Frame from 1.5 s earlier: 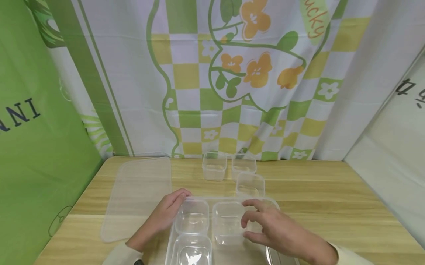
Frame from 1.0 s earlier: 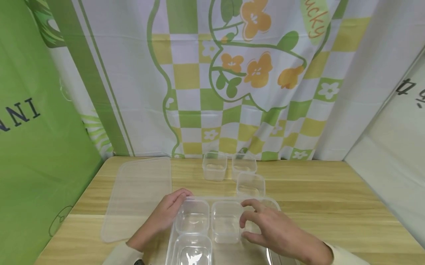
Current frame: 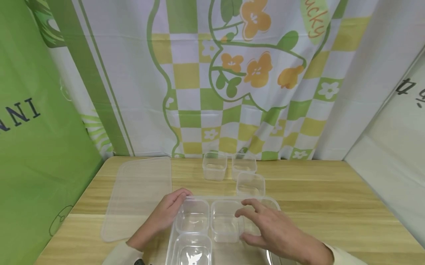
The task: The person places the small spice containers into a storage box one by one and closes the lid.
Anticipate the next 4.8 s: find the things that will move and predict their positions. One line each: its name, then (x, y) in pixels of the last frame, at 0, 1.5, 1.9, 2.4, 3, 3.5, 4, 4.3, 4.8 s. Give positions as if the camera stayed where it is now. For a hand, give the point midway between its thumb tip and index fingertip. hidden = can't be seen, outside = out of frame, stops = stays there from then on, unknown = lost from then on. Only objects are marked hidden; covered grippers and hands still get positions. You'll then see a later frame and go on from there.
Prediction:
small clear plastic container: (251, 186) (251, 186) (251, 186) (253, 185) (256, 185) (259, 185) stops
right hand: (240, 224) (265, 183) (266, 184) (264, 184) (266, 181) (268, 181) (271, 181) (274, 187) (276, 191)

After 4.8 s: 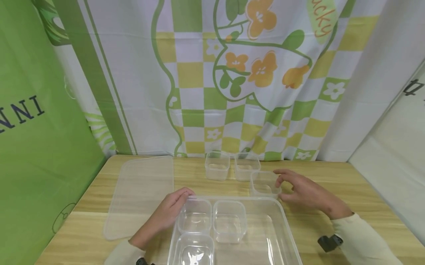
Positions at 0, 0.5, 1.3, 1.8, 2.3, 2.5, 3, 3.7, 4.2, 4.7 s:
small clear plastic container: (266, 185) (266, 185) (266, 185) (267, 186) (270, 184) (272, 183) (275, 180) (276, 176) (272, 181) (267, 194)
right hand: (279, 191) (280, 193) (280, 194) (281, 194) (285, 192) (287, 190) (293, 186) (295, 185) (293, 191) (290, 206)

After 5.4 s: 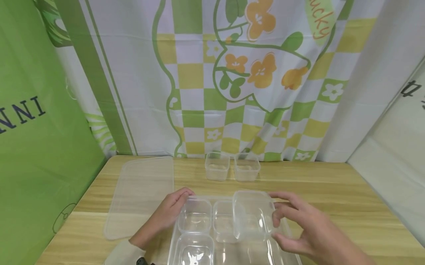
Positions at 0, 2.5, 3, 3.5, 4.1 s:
small clear plastic container: (254, 215) hidden (233, 252) stops

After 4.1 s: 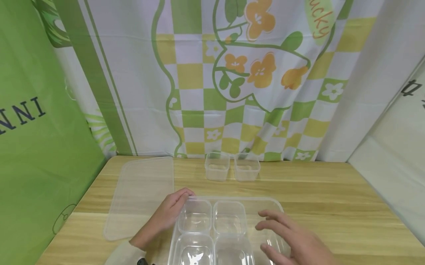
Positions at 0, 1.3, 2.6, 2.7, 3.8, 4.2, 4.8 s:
right hand: (259, 236) (269, 170) (260, 167) (260, 167) (257, 168) (259, 172) (260, 174)

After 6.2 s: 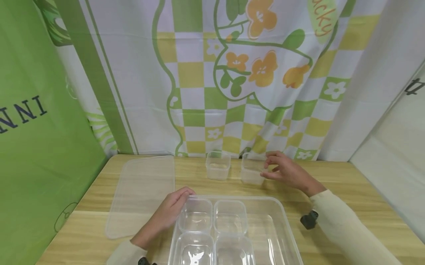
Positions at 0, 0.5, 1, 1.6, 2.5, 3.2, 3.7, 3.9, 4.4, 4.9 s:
small clear plastic container: (254, 168) (260, 164) (267, 167) (271, 178) (269, 200) (270, 208) (268, 211) (268, 212) (267, 214) (264, 215)
right hand: (266, 172) (274, 170) (283, 174) (289, 187) (287, 211) (288, 218) (285, 221) (285, 222) (283, 224) (281, 225)

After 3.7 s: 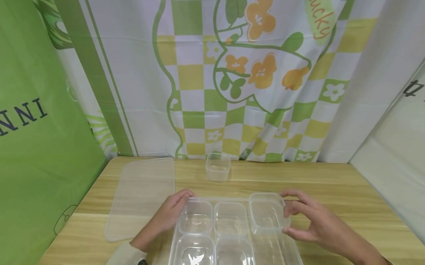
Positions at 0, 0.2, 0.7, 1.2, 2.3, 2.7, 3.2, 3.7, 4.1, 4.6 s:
small clear plastic container: (268, 213) (268, 214) (267, 216) (264, 217) (263, 219) (264, 220) stops
right hand: (285, 223) (285, 224) (284, 226) (281, 227) (279, 227) (280, 227) (279, 230) (279, 230) (279, 230) (273, 214)

